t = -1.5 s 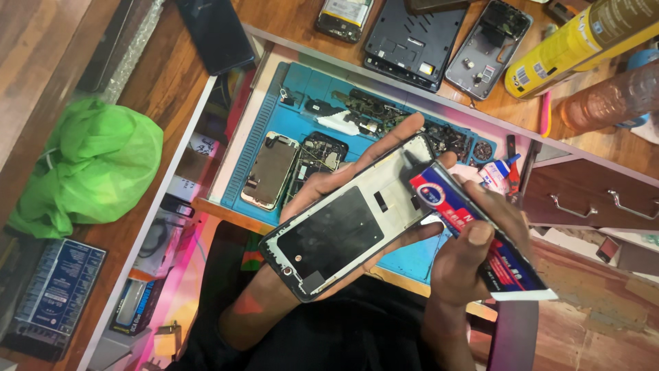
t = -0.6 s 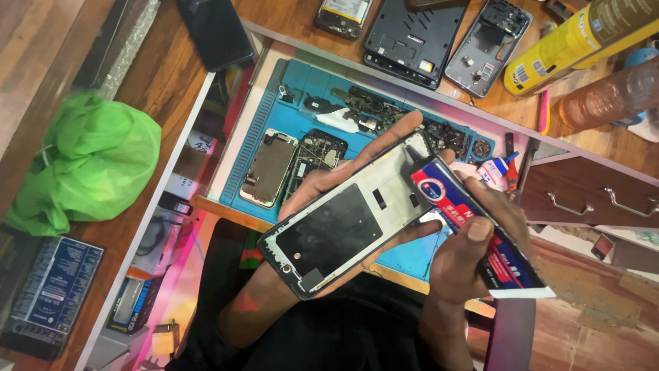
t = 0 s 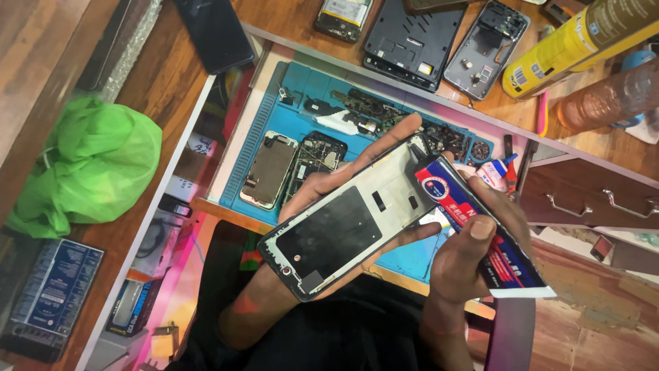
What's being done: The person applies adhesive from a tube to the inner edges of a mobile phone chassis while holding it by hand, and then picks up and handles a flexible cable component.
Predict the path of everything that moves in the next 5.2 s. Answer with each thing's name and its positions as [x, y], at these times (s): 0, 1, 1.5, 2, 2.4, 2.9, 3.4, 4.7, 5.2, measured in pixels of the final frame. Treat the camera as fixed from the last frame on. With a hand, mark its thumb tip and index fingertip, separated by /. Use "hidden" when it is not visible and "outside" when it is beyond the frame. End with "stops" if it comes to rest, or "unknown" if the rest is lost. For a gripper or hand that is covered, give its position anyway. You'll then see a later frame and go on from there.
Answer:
right hand: [483, 220]/[481, 191] [487, 215]/[490, 187] [487, 217]/[487, 190] [481, 222]/[480, 192] [486, 220]/[484, 191] [493, 216]/[496, 190] [486, 213]/[489, 186] stops

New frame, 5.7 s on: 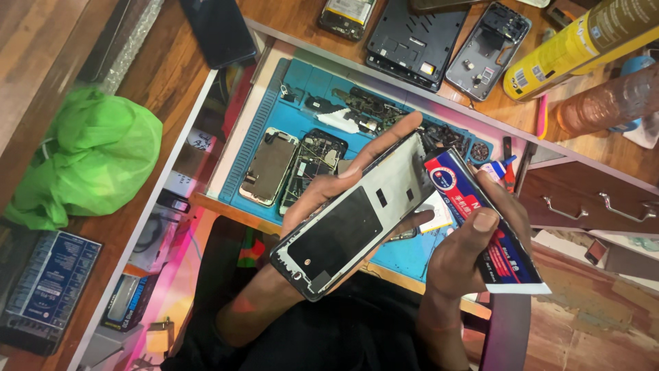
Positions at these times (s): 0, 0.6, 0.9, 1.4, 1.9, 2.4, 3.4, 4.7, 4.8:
phone chassis frame: [354, 215] [363, 192] [380, 188] [368, 181] [374, 186] stops
blue and red adhesive tube: [481, 221] [522, 188] [474, 202] [552, 210] [429, 227] [417, 223] stops
left hand: [350, 173]/[411, 119] [341, 189]/[339, 89] [338, 180]/[346, 115] [296, 126]/[369, 108] [315, 145]/[387, 128] [316, 146]/[386, 131] stops
right hand: [491, 212]/[494, 187] [561, 209]/[532, 176] [513, 204]/[474, 174] [573, 245]/[564, 193] [434, 234]/[433, 181] [415, 218]/[419, 175] [416, 218]/[420, 177] stops

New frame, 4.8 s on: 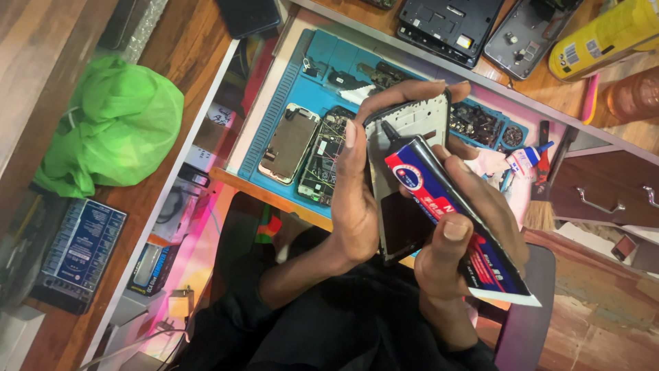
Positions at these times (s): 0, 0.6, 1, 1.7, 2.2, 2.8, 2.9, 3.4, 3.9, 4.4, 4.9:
blue and red adhesive tube: [453, 215] [457, 215] [462, 213] [459, 213] [467, 209] [474, 210] [471, 212] [459, 218] [473, 213] [478, 211] [481, 208]
right hand: [458, 215]/[459, 164] [465, 215]/[463, 163] [466, 214]/[464, 165] [466, 216]/[464, 159] [474, 211]/[466, 161] [482, 217]/[476, 164] [480, 218]/[475, 164] [471, 221]/[466, 166] [483, 215]/[478, 164] [491, 212]/[484, 165] [497, 208]/[495, 162]

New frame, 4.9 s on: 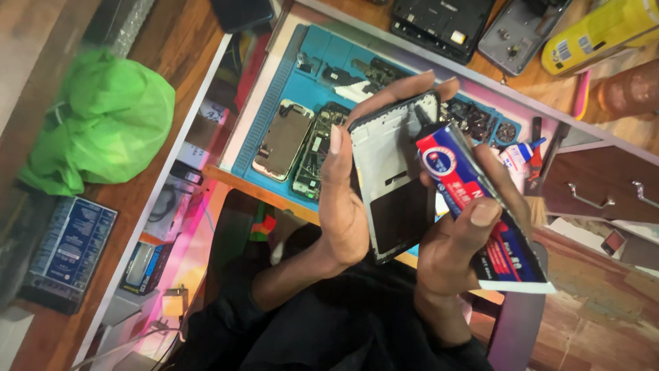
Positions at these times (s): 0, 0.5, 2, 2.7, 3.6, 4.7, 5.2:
phone chassis frame: [394, 177] [394, 176] [394, 177] [391, 177] [344, 211] [331, 202] [292, 190]
blue and red adhesive tube: [476, 202] [475, 200] [481, 200] [489, 196] [388, 153] [345, 138] [288, 121]
left hand: [327, 127]/[415, 102] [328, 129]/[414, 103] [328, 130]/[415, 106] [324, 130]/[411, 97] [281, 156]/[362, 145] [268, 149]/[354, 132] [224, 148]/[304, 133]
right hand: [492, 201]/[489, 156] [488, 202]/[488, 156] [497, 192]/[486, 171] [506, 197]/[497, 167] [450, 180]/[437, 130] unknown

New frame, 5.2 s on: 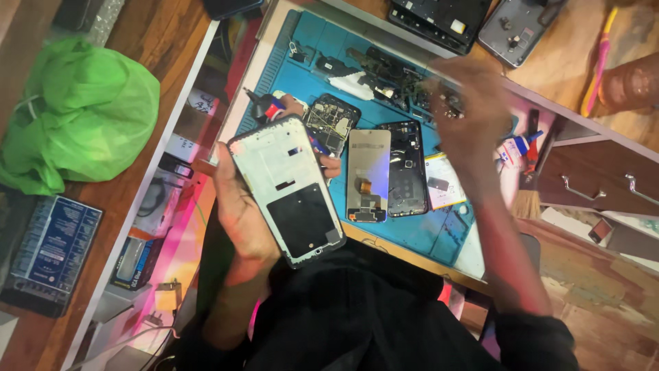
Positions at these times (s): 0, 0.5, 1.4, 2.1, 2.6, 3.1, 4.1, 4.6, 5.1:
phone chassis frame: [287, 191] [290, 201] [304, 202] [316, 203] [318, 207] [313, 205] [312, 205] [346, 208] [378, 222]
blue and red adhesive tube: [282, 118] [279, 126] [297, 123] [310, 125] [312, 129] [306, 128] [303, 127] [353, 120] [413, 130]
white tissue scrap: [352, 83] [335, 82] [481, 90] hidden hidden hidden hidden hidden hidden
left hand: [214, 147]/[300, 130] [221, 157]/[300, 134] [241, 151]/[321, 130] [257, 154]/[333, 139] [262, 154]/[339, 143] [256, 155]/[334, 142] [253, 154]/[331, 144] [290, 140]/[378, 130] [326, 138]/[421, 137]
right hand: [429, 86]/[435, 76] [362, 87]/[361, 79] [521, 92]/[523, 78] [528, 133]/[535, 110] [459, 159]/[461, 129] [451, 163]/[454, 127] [504, 152]/[524, 87] [477, 171]/[491, 89] [445, 187]/[442, 155]

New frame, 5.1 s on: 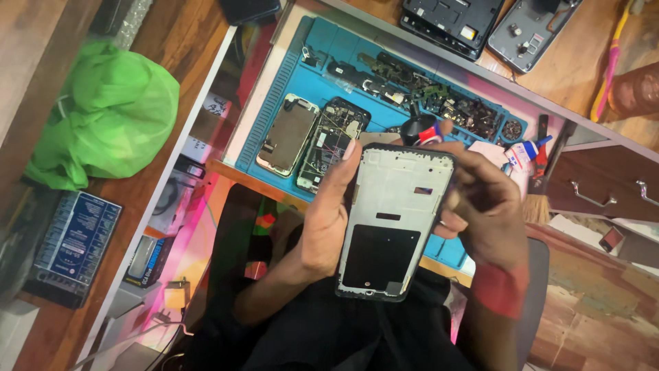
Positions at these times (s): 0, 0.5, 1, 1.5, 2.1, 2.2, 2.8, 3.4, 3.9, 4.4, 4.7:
phone chassis frame: [391, 222] [398, 213] [352, 222] [365, 233] [371, 243] [370, 244] [361, 255] [358, 239] [414, 191] [403, 182] [395, 174]
blue and red adhesive tube: [424, 134] [571, 151] [393, 147] [412, 179] [423, 194] [423, 195] [427, 210] [419, 185] [423, 100] [602, 148] hidden
left hand: [343, 141]/[434, 141] [341, 133]/[440, 138] [316, 145]/[407, 168] [352, 163]/[413, 201] [375, 178]/[418, 222] [378, 179]/[417, 225] [380, 185]/[426, 240] [361, 159]/[430, 213] [355, 111]/[448, 122] [335, 103]/[431, 95] [326, 101]/[413, 87]
right hand: [454, 191]/[451, 159] [545, 194]/[541, 161] [470, 173]/[477, 160] [496, 148]/[504, 144] [450, 176]/[451, 161] [447, 176]/[449, 163] [478, 167]/[479, 163] [635, 224]/[627, 233] [447, 192]/[448, 169] [607, 186]/[601, 169] [646, 218]/[651, 207]

